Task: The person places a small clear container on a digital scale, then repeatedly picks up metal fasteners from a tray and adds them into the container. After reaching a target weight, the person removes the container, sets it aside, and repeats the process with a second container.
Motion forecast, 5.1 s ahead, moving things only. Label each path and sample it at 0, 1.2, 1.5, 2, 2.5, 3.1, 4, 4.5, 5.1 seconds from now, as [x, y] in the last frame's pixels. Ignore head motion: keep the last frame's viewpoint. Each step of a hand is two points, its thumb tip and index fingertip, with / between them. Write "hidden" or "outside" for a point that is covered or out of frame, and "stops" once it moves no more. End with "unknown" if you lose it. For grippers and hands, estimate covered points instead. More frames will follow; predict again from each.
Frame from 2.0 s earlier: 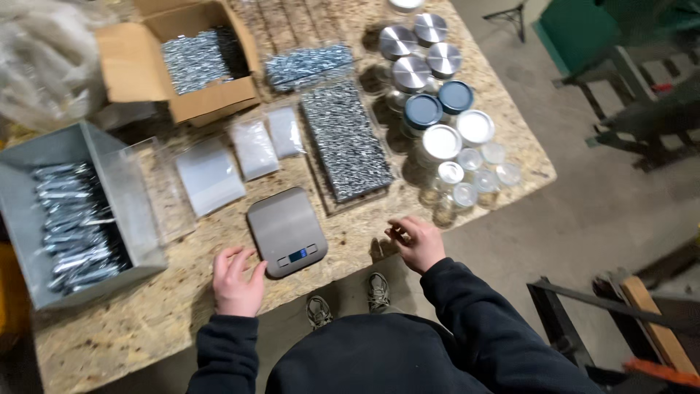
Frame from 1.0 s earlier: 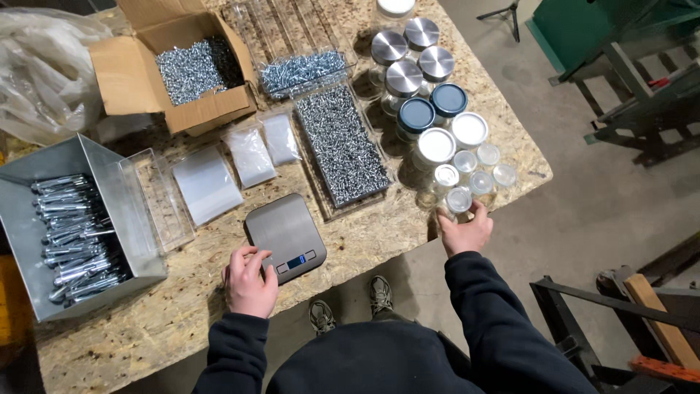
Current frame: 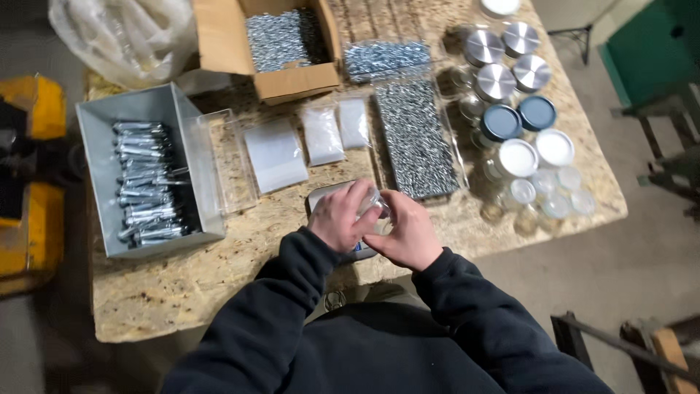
small clear glass jar: [376, 208] [348, 211] [363, 202] [382, 196] [376, 195] [380, 194] [390, 193] stops
small translucent round lid: [370, 198] hidden hidden hidden hidden [272, 228] stops
left hand: [381, 213]/[373, 196] [292, 244]/[289, 218] [290, 244]/[287, 221] [288, 239]/[285, 217] [292, 240]/[292, 220] [360, 245]/[355, 226] [372, 255]/[358, 228] [344, 261]/[329, 227] [343, 221]/[329, 181]
right hand: [358, 234]/[373, 198] [351, 226]/[347, 198] [363, 217]/[365, 190] [373, 213]/[381, 187] [368, 210]/[377, 185] [372, 211]/[381, 183] [381, 209]/[390, 181] stops

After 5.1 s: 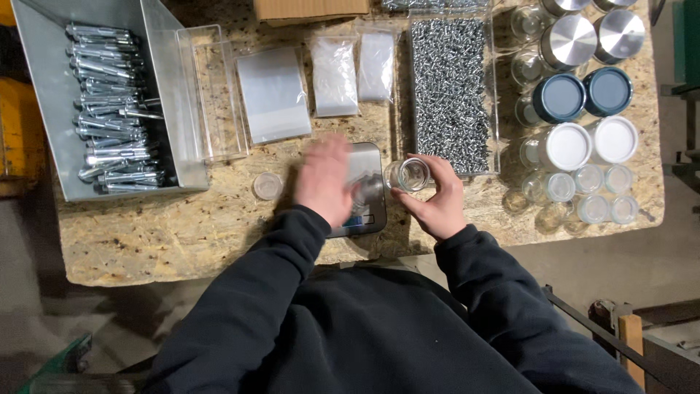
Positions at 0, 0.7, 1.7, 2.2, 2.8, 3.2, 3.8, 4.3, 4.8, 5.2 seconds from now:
small clear glass jar: [409, 175] [395, 186] [386, 217] [406, 218] [390, 239] [391, 237] [356, 194] [355, 185] [347, 183] [346, 184]
silver digital scale: [352, 188] [323, 187] [345, 190] stops
left hand: [345, 189]/[335, 140] [311, 206]/[285, 173] [325, 223]/[304, 182] [379, 228]/[387, 195] [331, 191]/[315, 155] [326, 188]/[313, 149] [297, 232]/[299, 210] [296, 229]/[301, 211] [299, 228]/[301, 213] [315, 247]/[330, 230]
right hand: [394, 190]/[410, 158] [379, 205]/[391, 172] [372, 234]/[382, 204] [391, 237]/[399, 203] [382, 263]/[385, 228] [383, 260]/[385, 226] [349, 210]/[355, 178] [346, 201]/[351, 169] [340, 201]/[347, 164] [406, 222]/[405, 196]

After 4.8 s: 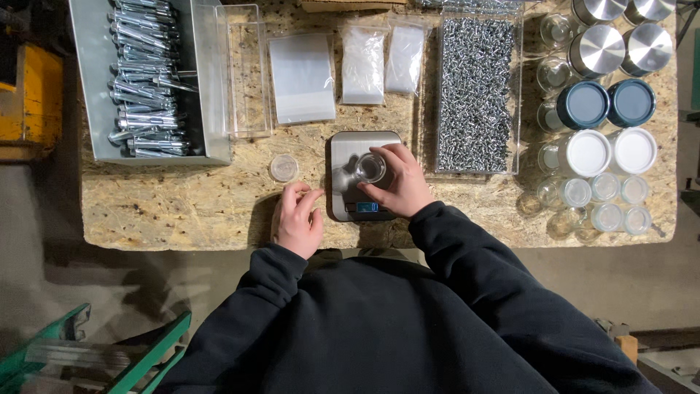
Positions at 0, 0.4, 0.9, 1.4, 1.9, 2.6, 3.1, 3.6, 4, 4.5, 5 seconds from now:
left hand: [317, 209]/[320, 194] [331, 228]/[348, 213] [331, 219]/[341, 200] [327, 203]/[329, 195] [322, 195]/[326, 190] [304, 170]/[305, 155] [298, 173]/[296, 158] [301, 170]/[302, 158] [300, 176]/[302, 165] [300, 188]/[302, 175] [300, 188]/[303, 176]
right hand: [361, 185]/[371, 149] [423, 212]/[425, 186] [430, 235]/[427, 210] [438, 237]/[436, 215] [436, 230]/[432, 210] [490, 53]/[496, 29] outside outside outside outside outside

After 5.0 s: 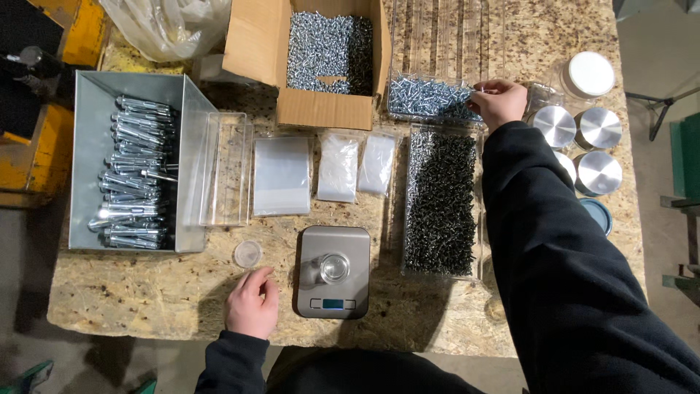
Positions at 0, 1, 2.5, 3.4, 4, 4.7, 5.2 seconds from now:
pinch of small bluish screws: [474, 96] [468, 95] [334, 272] stops
right hand: [471, 93]/[474, 91] [460, 92]/[468, 87] [336, 280]/[339, 282] [420, 160]/[421, 141] [429, 106]/[413, 87] [425, 99]/[411, 94] [428, 87]/[426, 85]

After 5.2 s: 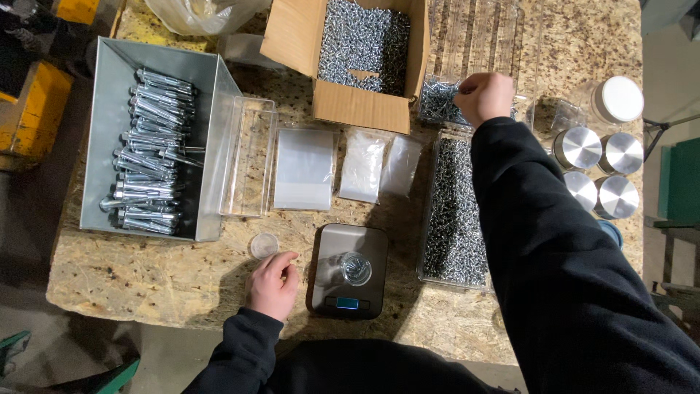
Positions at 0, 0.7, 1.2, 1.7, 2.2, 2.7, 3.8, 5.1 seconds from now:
pinch of small bluish screws: [459, 92] [496, 85] [383, 221] [357, 275] [355, 274] [356, 272] hidden hidden
left hand: [289, 266]/[295, 256] [287, 267]/[295, 257] [294, 267]/[300, 261] [298, 274]/[305, 267] [300, 280]/[307, 274] [302, 281]/[308, 275] [294, 275]/[303, 265] [292, 275]/[300, 263]
right hand: [460, 92]/[459, 90] [496, 83]/[496, 82] [384, 225]/[387, 218] [360, 282]/[358, 275] [356, 280]/[355, 278] [358, 281]/[357, 277] [462, 123]/[464, 104] [460, 103]/[449, 104]

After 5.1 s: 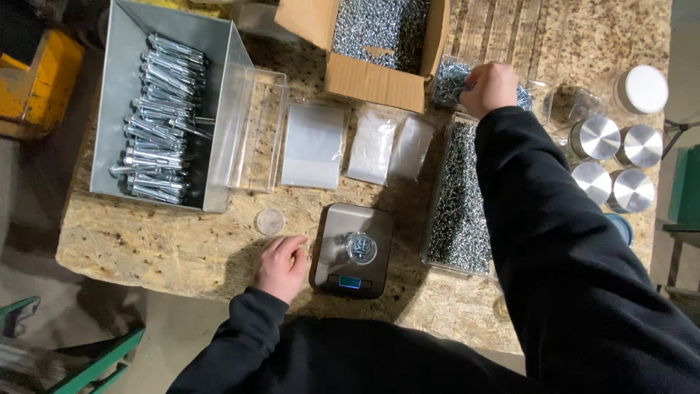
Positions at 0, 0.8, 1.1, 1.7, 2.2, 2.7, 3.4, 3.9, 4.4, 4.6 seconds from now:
pinch of small bluish screws: [467, 86] [516, 69] [501, 105] [364, 247] [369, 249] [362, 249] [358, 255] hidden hidden hidden
left hand: [298, 250]/[306, 239] [296, 249]/[305, 240] [299, 242]/[308, 234] [308, 248]/[314, 243] [312, 254]/[319, 248] [312, 257]/[319, 251] [317, 255]/[323, 248] [315, 247]/[322, 240] [309, 231]/[318, 225] [309, 230]/[318, 225]
right hand: [477, 86]/[465, 87] [519, 71]/[516, 70] [499, 100]/[505, 105] [365, 254]/[369, 250] [372, 259]/[371, 256] [369, 256]/[367, 261] [369, 264]/[356, 267] [482, 157]/[489, 135] [477, 97]/[485, 82] [480, 95]/[481, 82]

